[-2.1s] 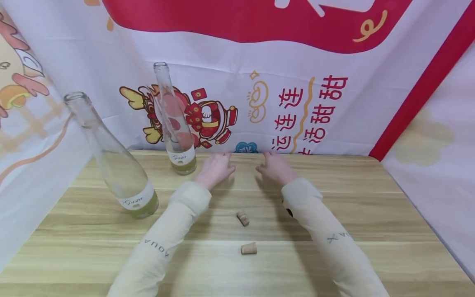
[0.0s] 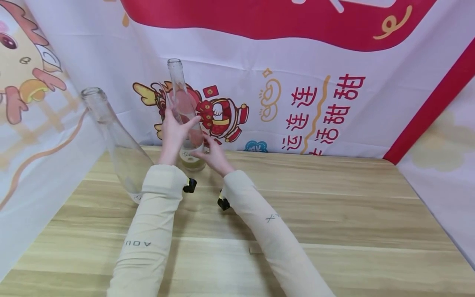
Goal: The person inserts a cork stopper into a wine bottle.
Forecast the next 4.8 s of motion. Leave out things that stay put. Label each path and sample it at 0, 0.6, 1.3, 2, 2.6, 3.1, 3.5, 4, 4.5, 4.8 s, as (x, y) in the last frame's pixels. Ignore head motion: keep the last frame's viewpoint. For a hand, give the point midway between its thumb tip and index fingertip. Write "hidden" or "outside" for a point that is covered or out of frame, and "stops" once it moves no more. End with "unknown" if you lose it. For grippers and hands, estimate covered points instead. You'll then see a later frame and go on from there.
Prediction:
clear glass wine bottle: (186, 118) (190, 122) (206, 136) (215, 163) (220, 195) (222, 197) stops
tan cork stopper: (251, 218) (251, 218) (251, 218) (251, 218) (251, 218) (251, 218) (251, 217) (251, 216) (251, 204) (250, 186)
left hand: (184, 110) (193, 116) (210, 134) (226, 158) (232, 190) stops
right hand: (193, 142) (196, 147) (203, 160) (208, 193) (216, 218) (225, 221) (239, 205) (244, 213) (244, 204) (244, 183)

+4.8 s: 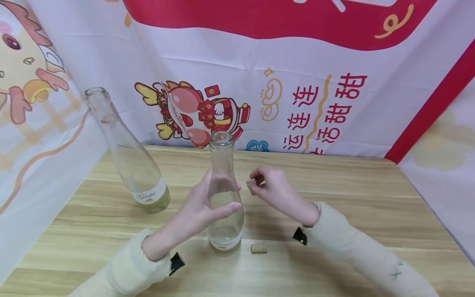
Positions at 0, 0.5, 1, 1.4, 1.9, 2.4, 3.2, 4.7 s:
tan cork stopper: (252, 186) (250, 162) (250, 135) (247, 116) (231, 112) (220, 128) (220, 133) (222, 133)
right hand: (246, 182) (245, 160) (244, 132) (241, 111) (224, 105) (211, 124) (211, 135) (237, 204)

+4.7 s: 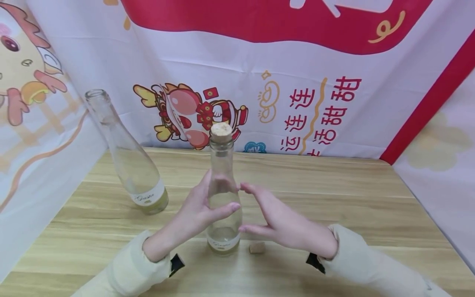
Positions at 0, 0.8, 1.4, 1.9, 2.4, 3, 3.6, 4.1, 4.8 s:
clear glass wine bottle: (223, 198) (223, 197) (217, 158) (207, 119) (203, 115) (196, 122) stops
tan cork stopper: (221, 134) (221, 134) (218, 81) (207, 34) (196, 42) (191, 61) (185, 64) stops
left hand: (233, 190) (234, 192) (225, 153) (213, 109) (205, 96) (198, 102) (192, 104) (189, 126) (190, 189)
right hand: (236, 204) (222, 223) (212, 195) (204, 156) (202, 144) (196, 146) (196, 146) (208, 162) (210, 188)

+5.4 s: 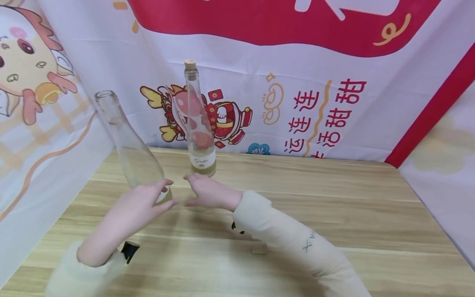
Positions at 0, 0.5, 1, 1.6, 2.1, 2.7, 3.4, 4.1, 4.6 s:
clear glass wine bottle: (137, 157) (137, 157) (137, 157) (136, 156) (140, 160) (165, 160) (226, 160) (257, 167) (259, 171)
left hand: (173, 191) (136, 170) (122, 151) (140, 146) (148, 155) (175, 160) (231, 160) (261, 165) (263, 169)
right hand: (181, 189) (158, 176) (151, 177) (148, 179) (152, 184) (176, 190) (222, 193) (248, 196) (248, 199)

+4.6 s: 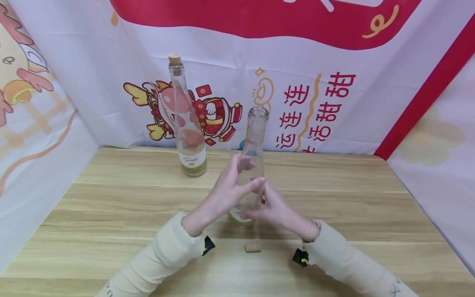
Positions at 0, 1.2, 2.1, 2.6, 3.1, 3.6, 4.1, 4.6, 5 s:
tan cork stopper: (253, 247) (251, 247) (281, 204) (278, 169) (284, 130) (284, 100) (265, 94) (258, 102) (257, 103)
right hand: (240, 198) (249, 247) (268, 207) (273, 169) (276, 130) (277, 97) (261, 94) (252, 106) (251, 106)

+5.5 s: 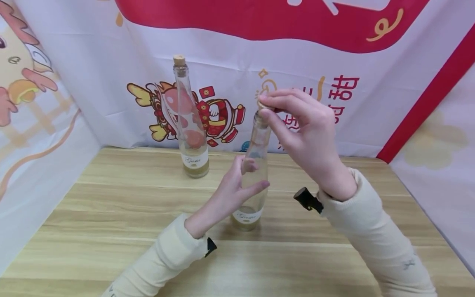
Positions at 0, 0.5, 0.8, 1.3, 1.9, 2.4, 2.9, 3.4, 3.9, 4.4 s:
clear glass wine bottle: (253, 173) (253, 174) (253, 174) (252, 175) (253, 173) (251, 175) (211, 176) (157, 156) (129, 144) (124, 153)
tan cork stopper: (264, 106) (265, 109) (265, 108) (265, 109) (266, 108) (262, 112) (208, 108) (131, 77) (95, 65) (90, 79)
left hand: (258, 169) (258, 170) (258, 171) (257, 170) (257, 170) (253, 175) (215, 177) (164, 155) (136, 140) (128, 143)
right hand: (258, 108) (274, 130) (275, 165) (257, 195) (247, 203) (243, 208) (213, 209) (170, 191) (147, 183) (142, 181)

